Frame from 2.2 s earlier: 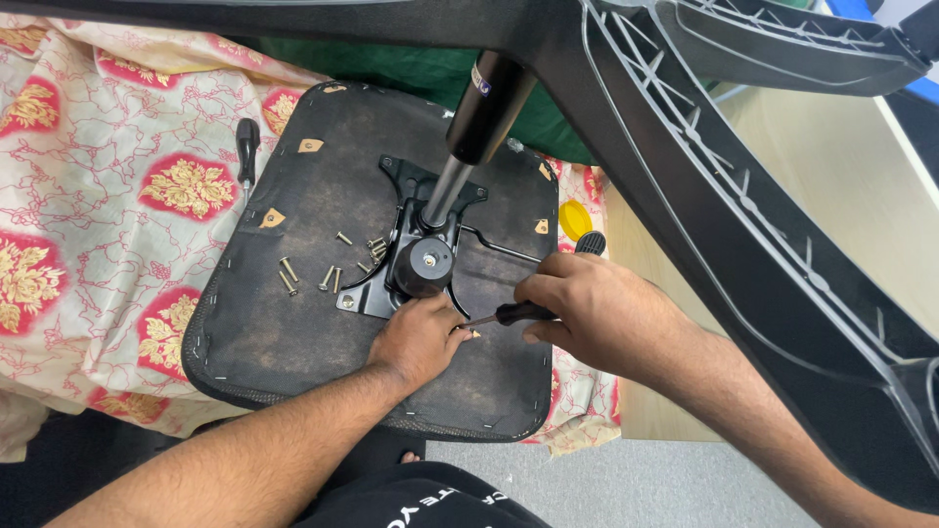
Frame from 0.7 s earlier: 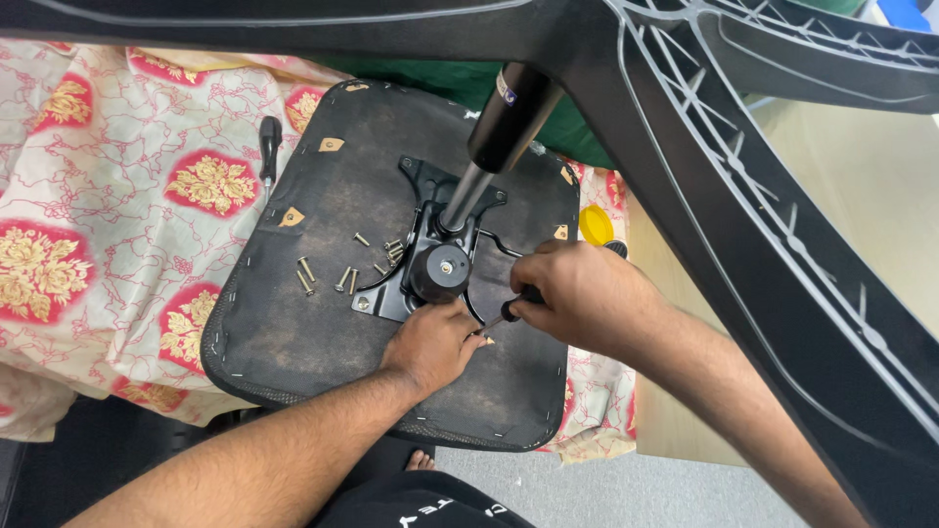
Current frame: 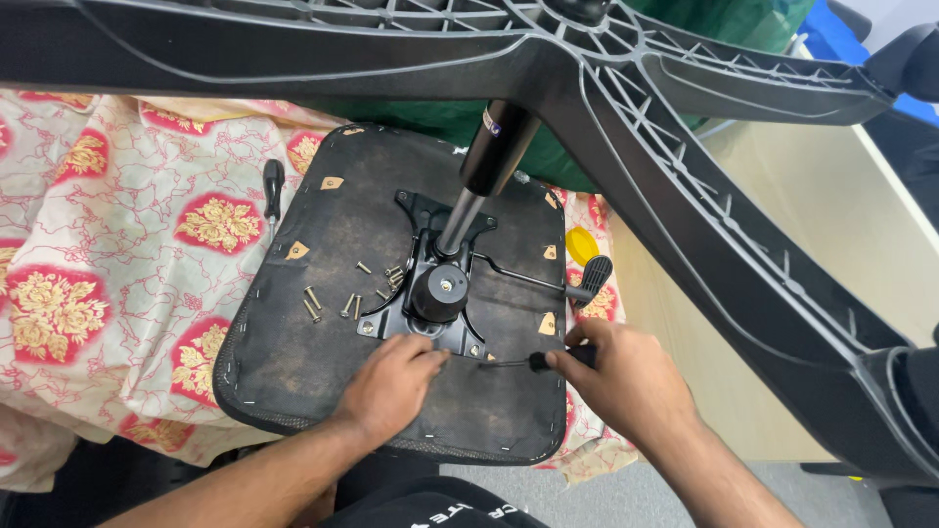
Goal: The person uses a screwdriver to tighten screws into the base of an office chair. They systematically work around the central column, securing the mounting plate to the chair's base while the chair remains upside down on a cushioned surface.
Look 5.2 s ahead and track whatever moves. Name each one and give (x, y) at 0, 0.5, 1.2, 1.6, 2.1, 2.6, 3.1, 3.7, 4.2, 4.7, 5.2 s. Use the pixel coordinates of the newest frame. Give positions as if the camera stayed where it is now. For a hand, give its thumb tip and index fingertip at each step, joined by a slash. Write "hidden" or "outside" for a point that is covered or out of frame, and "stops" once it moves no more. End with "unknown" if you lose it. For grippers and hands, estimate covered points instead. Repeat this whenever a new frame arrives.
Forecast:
black-handled screwdriver: (546, 359) (530, 428) (512, 433) (510, 437) (538, 414) (555, 335) (561, 302) (567, 300) (565, 270) (586, 267) (589, 297)
short silver screw: (364, 267) (364, 267) (364, 267) (364, 267) (361, 252) (394, 194) hidden hidden hidden hidden (400, 189)
left hand: (432, 372)/(445, 358) (285, 267)/(289, 242) (313, 304)/(322, 275) (351, 274)/(362, 259) (365, 259)/(362, 250) (390, 198)/(395, 186) (391, 177)/(395, 171) (393, 188)/(397, 181) (396, 191)/(398, 185) (397, 191)/(401, 184) (391, 199)/(393, 170)
right hand: (550, 361)/(576, 354) (531, 452)/(553, 431) (513, 464)/(537, 444) (507, 459)/(535, 438) (541, 427)/(570, 414) (563, 355)/(589, 339) (567, 314)/(592, 301) (571, 312)/(599, 297) (562, 268)/(590, 255) (587, 264)/(623, 250) (595, 291)/(632, 275)

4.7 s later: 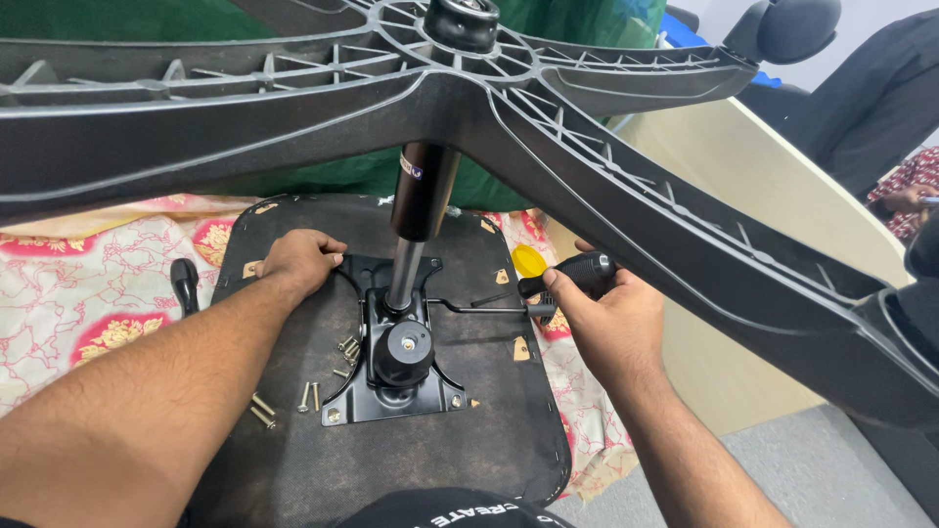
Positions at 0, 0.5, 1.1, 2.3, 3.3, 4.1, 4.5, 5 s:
black-handled screwdriver: (552, 282) (564, 309) (473, 321) (466, 336) (467, 335) (463, 338) (465, 335) (465, 329)
black chair base with column and mounting plate: (425, 191) (425, 191) (423, 198) stops
left hand: (340, 257)/(342, 248) (337, 267)/(330, 236) (345, 284)/(343, 245) (366, 327)/(343, 247) (361, 313)/(344, 247) (327, 235)/(322, 237) (418, 253)/(389, 232) (425, 243)/(419, 210)
right hand: (552, 279)/(580, 254) (568, 302)/(596, 276) (456, 339)/(464, 294) (448, 396)/(467, 305) (446, 393)/(464, 304) (449, 383)/(460, 303) (453, 377)/(463, 305) (460, 360)/(464, 309)

